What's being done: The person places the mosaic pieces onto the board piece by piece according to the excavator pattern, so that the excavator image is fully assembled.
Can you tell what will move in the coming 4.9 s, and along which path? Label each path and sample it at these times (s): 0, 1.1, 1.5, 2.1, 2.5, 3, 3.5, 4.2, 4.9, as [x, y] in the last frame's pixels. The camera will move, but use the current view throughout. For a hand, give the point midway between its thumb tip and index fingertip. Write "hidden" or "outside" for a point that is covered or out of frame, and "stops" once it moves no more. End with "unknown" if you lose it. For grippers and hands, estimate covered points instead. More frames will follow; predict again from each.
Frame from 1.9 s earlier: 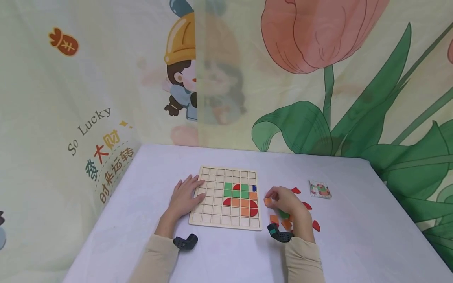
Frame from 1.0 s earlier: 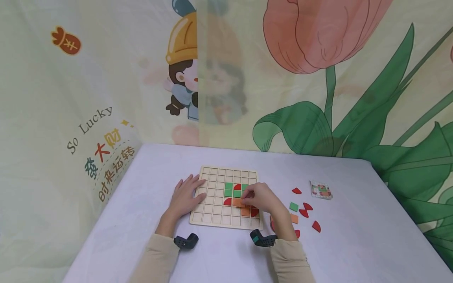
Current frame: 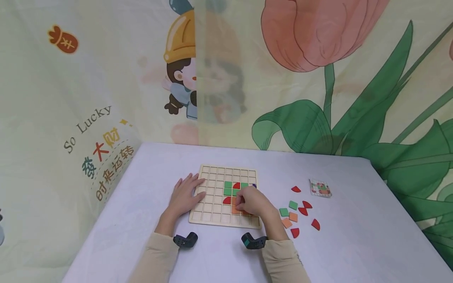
red quarter-circle tile: [296, 189] [295, 189] [293, 190] [273, 188] [253, 188] [232, 198] [227, 207] stops
right hand: [235, 209] [295, 189] [288, 191] [269, 187] [248, 192] [228, 202] [224, 208] [230, 207] [282, 201]

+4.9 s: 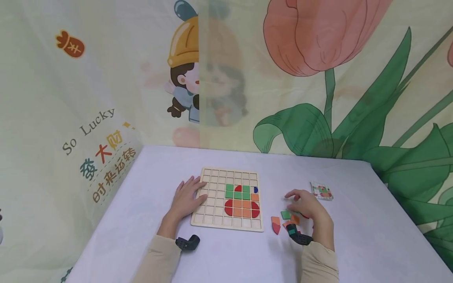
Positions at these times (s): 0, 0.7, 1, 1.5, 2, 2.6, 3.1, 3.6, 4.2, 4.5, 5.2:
red quarter-circle tile: hidden hidden [308, 206] [296, 200] [296, 200] [296, 201] [296, 201] [296, 201] [296, 201] [295, 200] [294, 197]
orange square tile: [275, 220] [275, 220] [275, 220] [275, 220] [271, 215] [268, 196] [229, 182] [221, 186] stops
right hand: [284, 203] [297, 203] [308, 207] [291, 204] [270, 203] [264, 196] [227, 182] [219, 186] [226, 187] [266, 185] [290, 195]

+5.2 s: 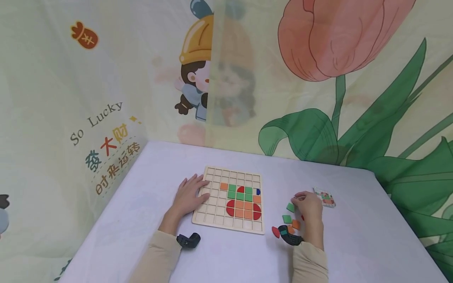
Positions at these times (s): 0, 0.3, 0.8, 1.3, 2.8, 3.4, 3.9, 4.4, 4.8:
red quarter-circle tile: [297, 201] [281, 192] [281, 191] [254, 185] [235, 178] stops
right hand: [293, 199] [279, 193] [275, 193] [255, 184] [235, 175] [233, 178] [233, 180] [241, 181] [279, 201]

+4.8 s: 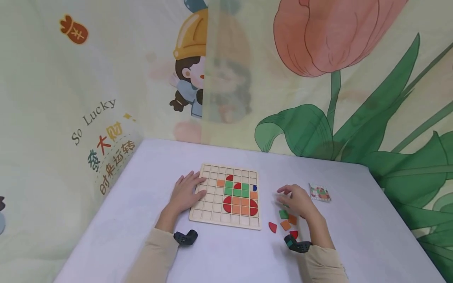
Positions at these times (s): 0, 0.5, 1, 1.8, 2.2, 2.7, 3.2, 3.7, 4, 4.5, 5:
orange square tile: [292, 219] [292, 219] [293, 219] [292, 217] [292, 217] [292, 218] [288, 203] [240, 176] [237, 178] stops
right hand: [275, 197] [293, 222] [292, 222] [291, 219] [287, 208] [290, 220] [282, 203] [239, 175] stops

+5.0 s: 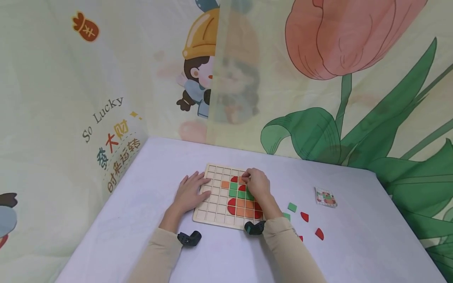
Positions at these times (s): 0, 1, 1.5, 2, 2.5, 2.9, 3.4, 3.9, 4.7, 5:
red quarter-circle tile: [305, 217] [305, 217] [305, 213] [299, 201] [291, 191] [288, 189] [286, 188] [287, 188] [252, 181] [250, 182]
right hand: [242, 179] [301, 207] [304, 215] [297, 201] [284, 191] [282, 188] [286, 185] [283, 187] [251, 179] [249, 180]

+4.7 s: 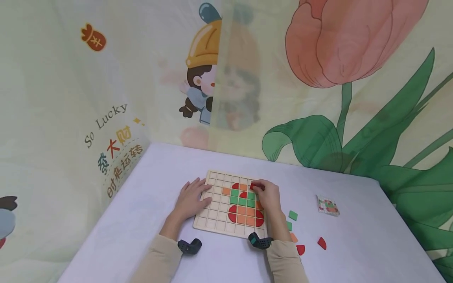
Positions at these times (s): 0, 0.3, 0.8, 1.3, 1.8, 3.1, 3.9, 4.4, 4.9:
green square tile: [293, 215] [293, 215] [293, 215] [293, 214] [294, 212] [236, 187] [218, 189] stops
right hand: [252, 185] [251, 186] [251, 188] [267, 185] [289, 211] [238, 184] [218, 188] [224, 189] [272, 234]

